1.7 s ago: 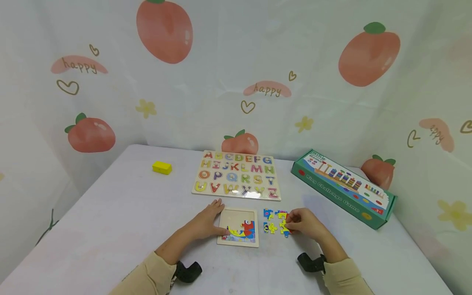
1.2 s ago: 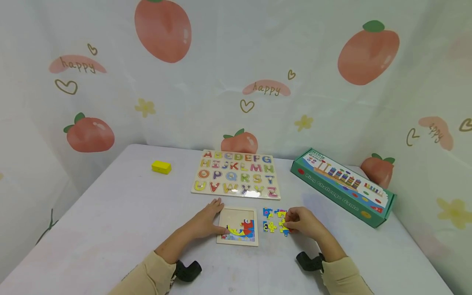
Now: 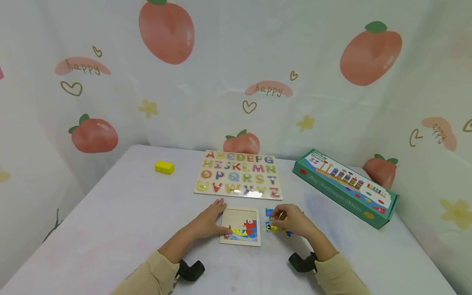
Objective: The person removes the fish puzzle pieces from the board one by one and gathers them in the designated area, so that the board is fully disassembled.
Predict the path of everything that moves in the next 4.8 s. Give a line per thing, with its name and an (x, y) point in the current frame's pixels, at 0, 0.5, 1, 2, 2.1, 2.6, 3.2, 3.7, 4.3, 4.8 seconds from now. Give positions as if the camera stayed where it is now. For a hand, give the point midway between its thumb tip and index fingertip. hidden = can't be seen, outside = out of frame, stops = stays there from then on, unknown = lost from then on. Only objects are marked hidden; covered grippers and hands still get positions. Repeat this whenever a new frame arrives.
red fish-tail puzzle piece: (250, 225) (250, 225) (250, 225) (250, 225) (250, 225) (251, 226) (273, 229) (296, 227) (302, 228) (301, 229)
right hand: (269, 223) (248, 228) (249, 228) (250, 227) (250, 227) (250, 229) (274, 229) (296, 229) (303, 228) (304, 231)

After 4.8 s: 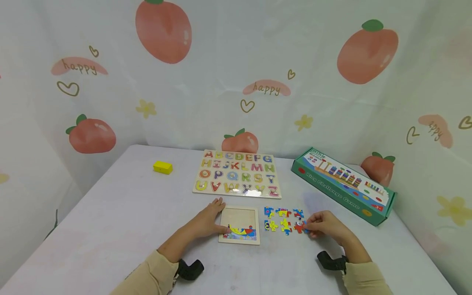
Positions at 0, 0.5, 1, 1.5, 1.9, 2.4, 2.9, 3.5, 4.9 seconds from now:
right hand: (303, 229) (302, 229) (302, 230) (303, 231) (303, 230) (304, 231) (305, 230) (279, 220) (229, 235)

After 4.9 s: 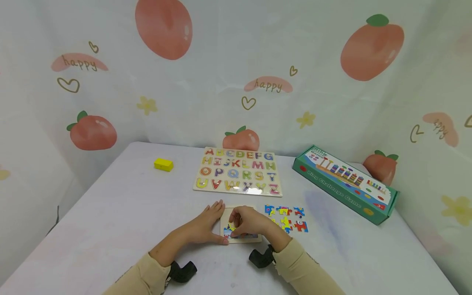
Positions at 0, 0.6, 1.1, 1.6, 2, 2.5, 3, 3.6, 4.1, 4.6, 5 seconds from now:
light blue corner puzzle piece: (229, 232) (228, 231) (240, 227) (265, 233) (274, 241) (273, 245) stops
right hand: (229, 233) (228, 229) (240, 225) (265, 231) (274, 239) (273, 244) (271, 245) (271, 245) (271, 247) (260, 228) (241, 232)

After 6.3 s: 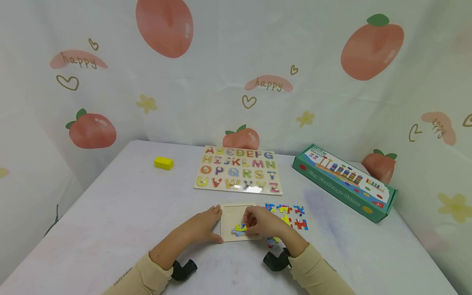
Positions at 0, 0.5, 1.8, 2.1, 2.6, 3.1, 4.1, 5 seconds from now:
yellow and blue edge puzzle piece: (240, 229) (246, 227) (289, 242) stops
red and blue corner puzzle piece: (252, 229) (252, 229) (252, 229) (252, 229) (252, 229) (252, 229) (251, 229) (265, 230)
right hand: (243, 230) (248, 227) (290, 242) (289, 243) (291, 244) (275, 235) (250, 232) (263, 231)

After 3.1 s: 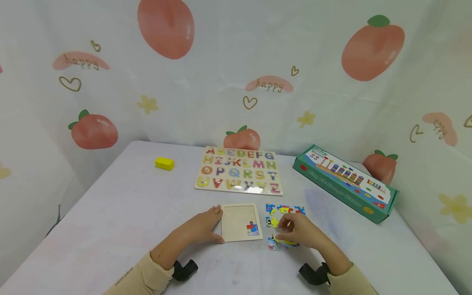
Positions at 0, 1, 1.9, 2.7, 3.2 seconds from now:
red and blue corner puzzle piece: (253, 229) (251, 229) (265, 230) (310, 243) (310, 244)
right hand: (276, 236) (250, 233) (264, 231) (308, 240) (309, 242)

